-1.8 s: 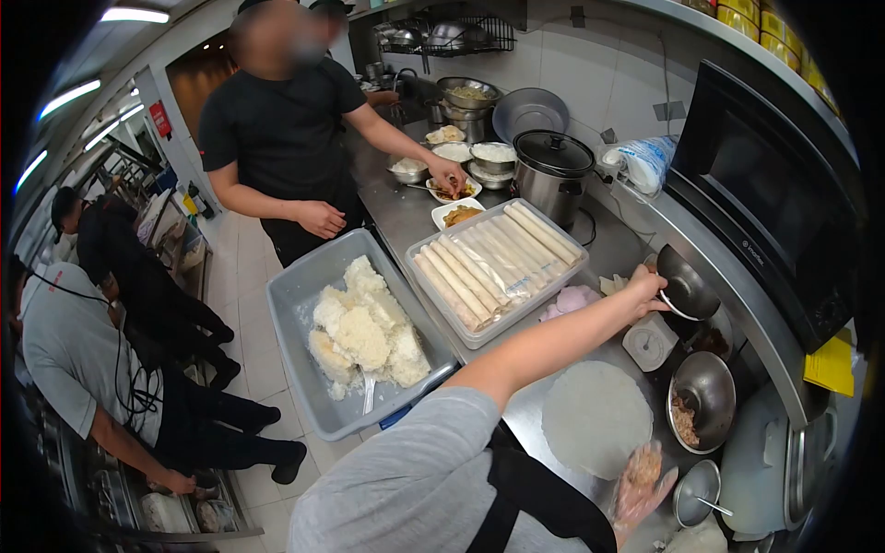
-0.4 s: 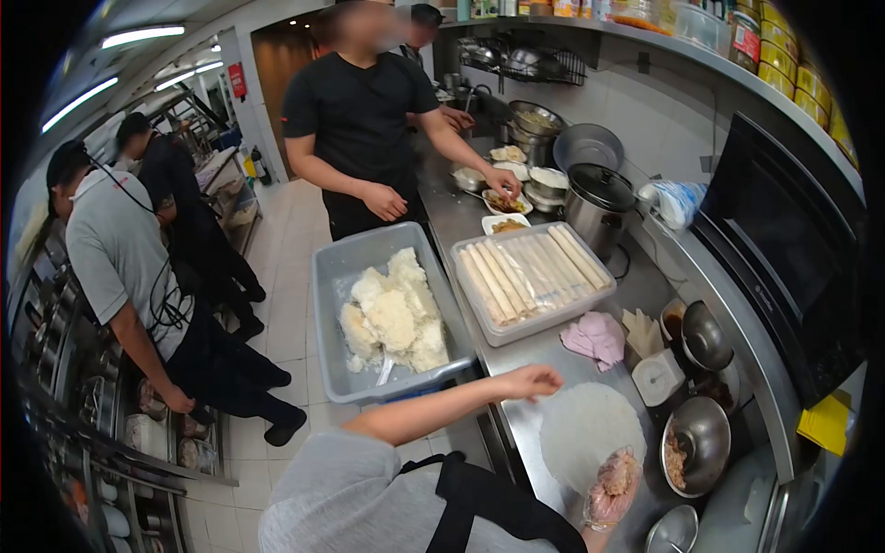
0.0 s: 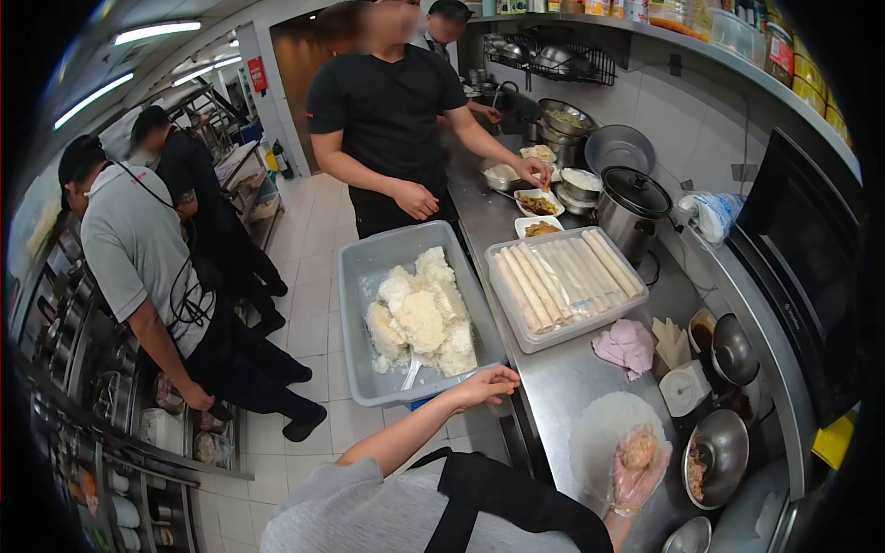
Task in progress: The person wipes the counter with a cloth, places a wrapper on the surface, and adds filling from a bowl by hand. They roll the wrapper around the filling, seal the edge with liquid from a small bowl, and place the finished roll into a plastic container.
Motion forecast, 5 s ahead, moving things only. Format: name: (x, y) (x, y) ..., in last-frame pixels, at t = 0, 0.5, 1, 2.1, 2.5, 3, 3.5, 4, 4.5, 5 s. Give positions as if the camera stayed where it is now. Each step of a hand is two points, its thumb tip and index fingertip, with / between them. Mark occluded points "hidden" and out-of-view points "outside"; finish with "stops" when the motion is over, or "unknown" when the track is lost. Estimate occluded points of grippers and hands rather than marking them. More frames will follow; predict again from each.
portion of minced meat filling: (637, 451) (642, 455) (660, 465) (639, 449) (647, 470) (661, 468) (646, 443) (643, 436) (640, 449) (656, 446)
left hand: (512, 382)/(518, 377) (523, 381)/(530, 378) (536, 393)/(542, 388) (531, 397)/(537, 393) (532, 397)/(539, 395) (547, 401)/(553, 398) (558, 392)/(562, 388) (550, 379)/(554, 375) (531, 380)/(536, 378) (553, 393)/(558, 390)
right hand: (663, 445)/(651, 424) (668, 440)/(649, 418) (680, 450)/(671, 424) (668, 449)/(650, 424) (665, 459)/(655, 434) (688, 469)/(682, 438) (676, 451)/(664, 424) (677, 430)/(658, 406) (659, 435)/(647, 415) (675, 450)/(666, 427)

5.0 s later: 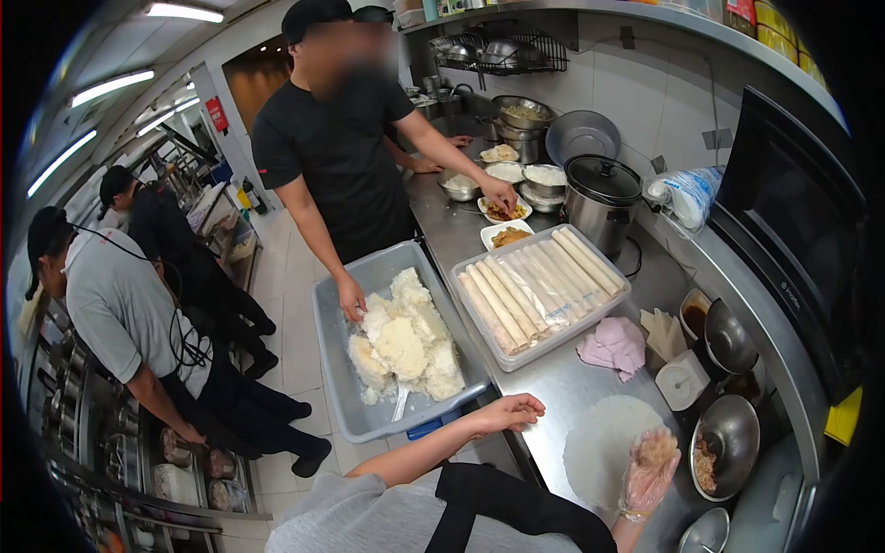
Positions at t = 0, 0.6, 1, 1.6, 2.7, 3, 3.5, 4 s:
portion of minced meat filling: (657, 449) (655, 444) (659, 448) (657, 501) (618, 468) (613, 460) stops
left hand: (536, 414)/(542, 408) (553, 404)/(558, 397) (556, 421)/(561, 414) (579, 457)/(585, 452) (554, 488)/(572, 476) stops
right hand: (677, 452)/(665, 429) (677, 428)/(658, 410) (680, 452)/(664, 430) (678, 503)/(675, 477) (675, 458)/(676, 445) (604, 459)/(625, 445) (604, 458)/(621, 445) (595, 478)/(623, 451)

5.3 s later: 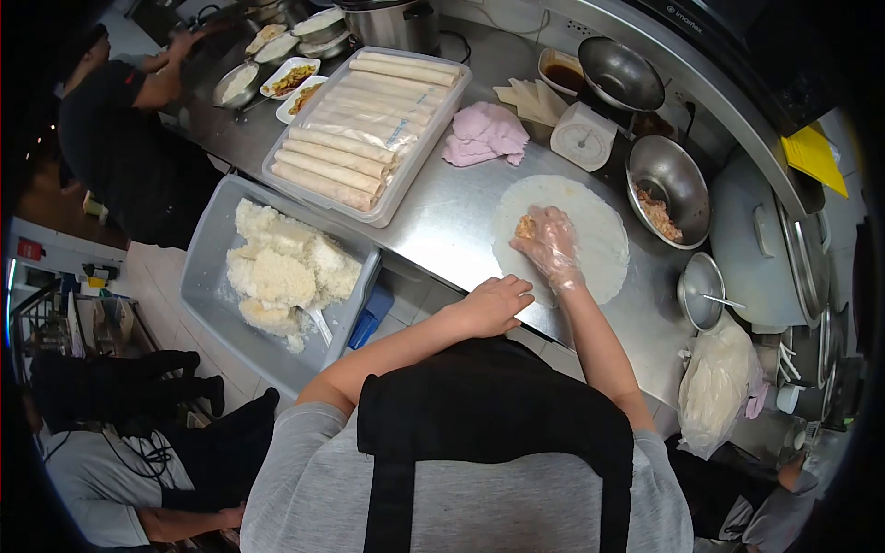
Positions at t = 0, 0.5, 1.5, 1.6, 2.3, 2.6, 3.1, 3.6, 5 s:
left hand: (515, 321)/(530, 295) (504, 270)/(512, 245) (509, 257)/(503, 200) (507, 257)/(501, 200) (509, 253)/(504, 200) (510, 253)/(506, 199) (510, 254)/(505, 199) (510, 254)/(504, 197) (509, 256)/(502, 192)
right hand: (517, 237)/(529, 215) (525, 235)/(530, 214) (528, 230)/(529, 214) (531, 232)/(531, 215) (540, 249)/(554, 226) (542, 246)/(550, 223) (544, 254)/(559, 232) (527, 235)/(536, 222) (557, 258)/(567, 236)

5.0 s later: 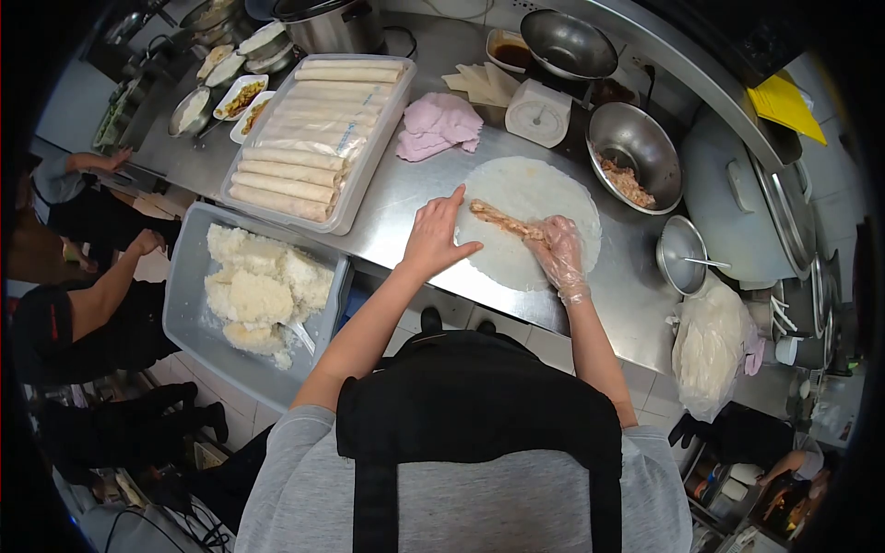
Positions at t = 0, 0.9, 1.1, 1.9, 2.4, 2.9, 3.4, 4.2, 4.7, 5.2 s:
portion of minced meat filling: (507, 221) (509, 223) (509, 222) (508, 224) (508, 222) (512, 224) (514, 225) (519, 227) (523, 230) (525, 231)
right hand: (525, 240)/(533, 217) (528, 240)/(534, 219) (525, 237)/(530, 219) (473, 210)/(477, 197) (531, 242)/(537, 223) (543, 249)/(552, 224) (544, 245)/(550, 228) (551, 254)/(561, 232) (560, 268)/(574, 237) (565, 265)/(576, 243)

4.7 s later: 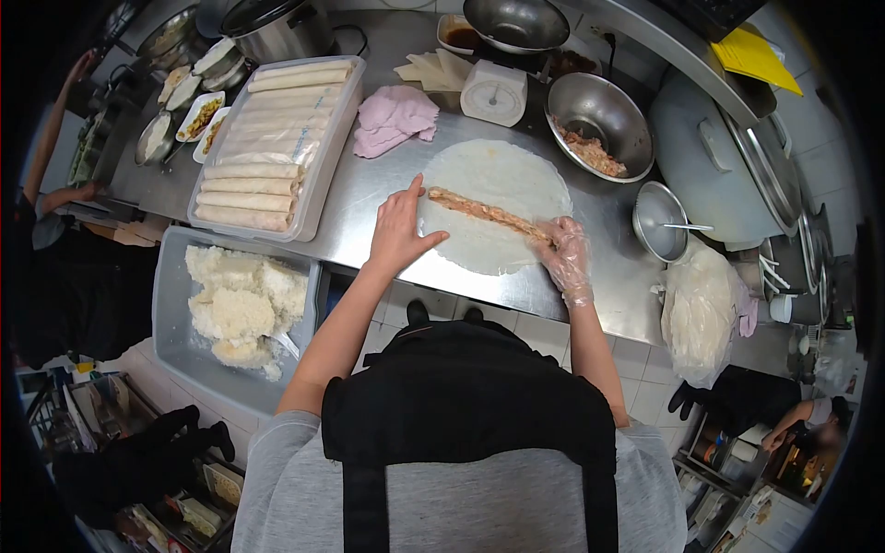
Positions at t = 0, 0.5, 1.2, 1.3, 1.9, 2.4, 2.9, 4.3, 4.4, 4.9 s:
round spring roll wrapper: (495, 207) (495, 207) (495, 207) (495, 207) (495, 207) (495, 207) (494, 208) (498, 188) stops
left hand: (442, 233)/(418, 172) (442, 233)/(415, 172) (440, 232)/(412, 171) (440, 231)/(412, 170) (440, 232)/(414, 169) (452, 270)/(461, 245) (466, 256)/(466, 250) (463, 203)/(470, 178) (456, 199)/(463, 173) (540, 230)/(542, 211)
right hand: (531, 248)/(543, 215) (536, 244)/(546, 221) (442, 201)/(447, 190) (440, 200)/(446, 189) (519, 230)/(528, 217) (538, 245)/(548, 221) (543, 254)/(568, 215) (530, 221)/(543, 205) (542, 225)/(555, 211) (533, 168)/(533, 167)

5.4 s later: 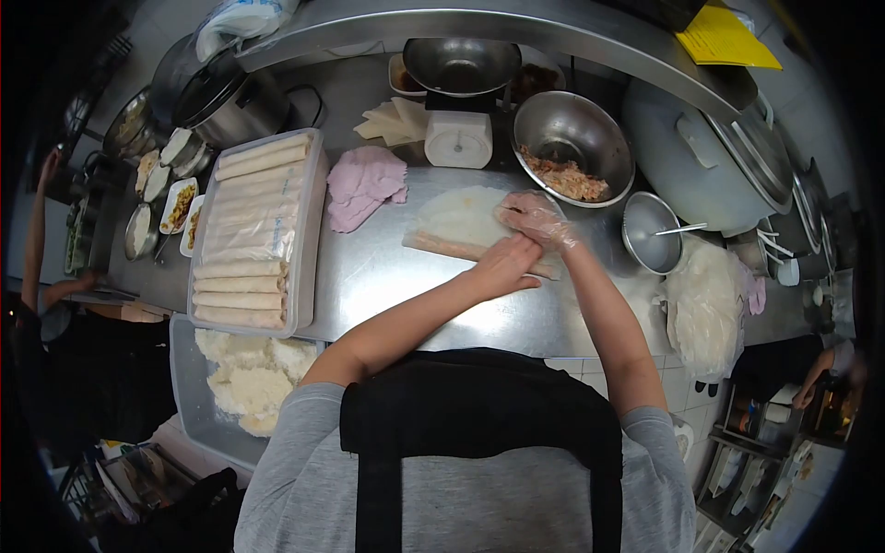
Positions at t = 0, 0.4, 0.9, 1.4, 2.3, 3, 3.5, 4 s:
left hand: (536, 279)/(533, 252) (487, 269)/(479, 245) (440, 261)/(436, 242) (461, 265)/(461, 246) (509, 275)/(509, 255) (548, 281)/(545, 263) (479, 269)/(474, 251) (475, 268)/(472, 250)
right hand: (499, 213)/(500, 207) (455, 200)/(461, 197) (455, 201)/(462, 199) (457, 203)/(460, 200) (492, 208)/(490, 195) (504, 214)/(498, 202) (489, 266)/(499, 255) (487, 266)/(497, 252)

